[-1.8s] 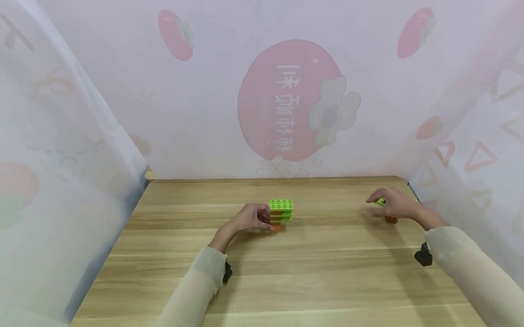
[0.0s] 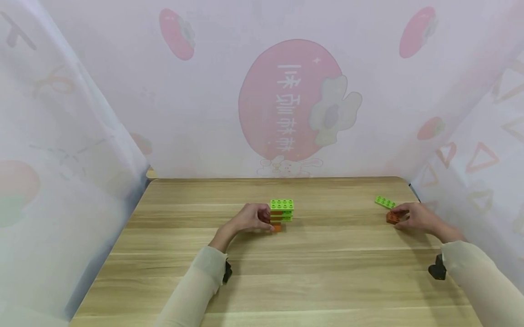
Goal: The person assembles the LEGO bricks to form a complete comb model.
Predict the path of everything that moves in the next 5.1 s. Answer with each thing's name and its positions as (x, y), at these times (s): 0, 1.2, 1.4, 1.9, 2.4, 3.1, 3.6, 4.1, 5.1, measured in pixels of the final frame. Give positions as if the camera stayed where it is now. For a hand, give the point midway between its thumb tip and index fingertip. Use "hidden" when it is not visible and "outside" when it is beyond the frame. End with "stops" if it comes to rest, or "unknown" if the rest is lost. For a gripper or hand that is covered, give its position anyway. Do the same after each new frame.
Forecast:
small orange-brown square brick: (393, 217) (375, 211) (366, 210) (346, 208) (332, 202) (309, 199) (295, 198) (284, 198) (278, 199)
right hand: (380, 219) (362, 212) (355, 210) (335, 208) (321, 203) (298, 200) (285, 198) (272, 200) (266, 201)

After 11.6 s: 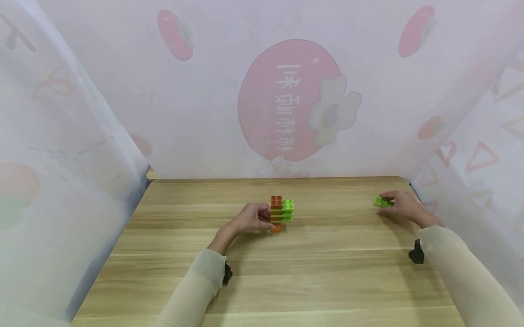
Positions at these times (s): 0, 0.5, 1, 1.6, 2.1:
lime green flat LEGO plate: (383, 202) (383, 206) (382, 209) (374, 205) (360, 201)
right hand: (367, 202) (368, 207) (367, 209) (358, 205) (344, 201)

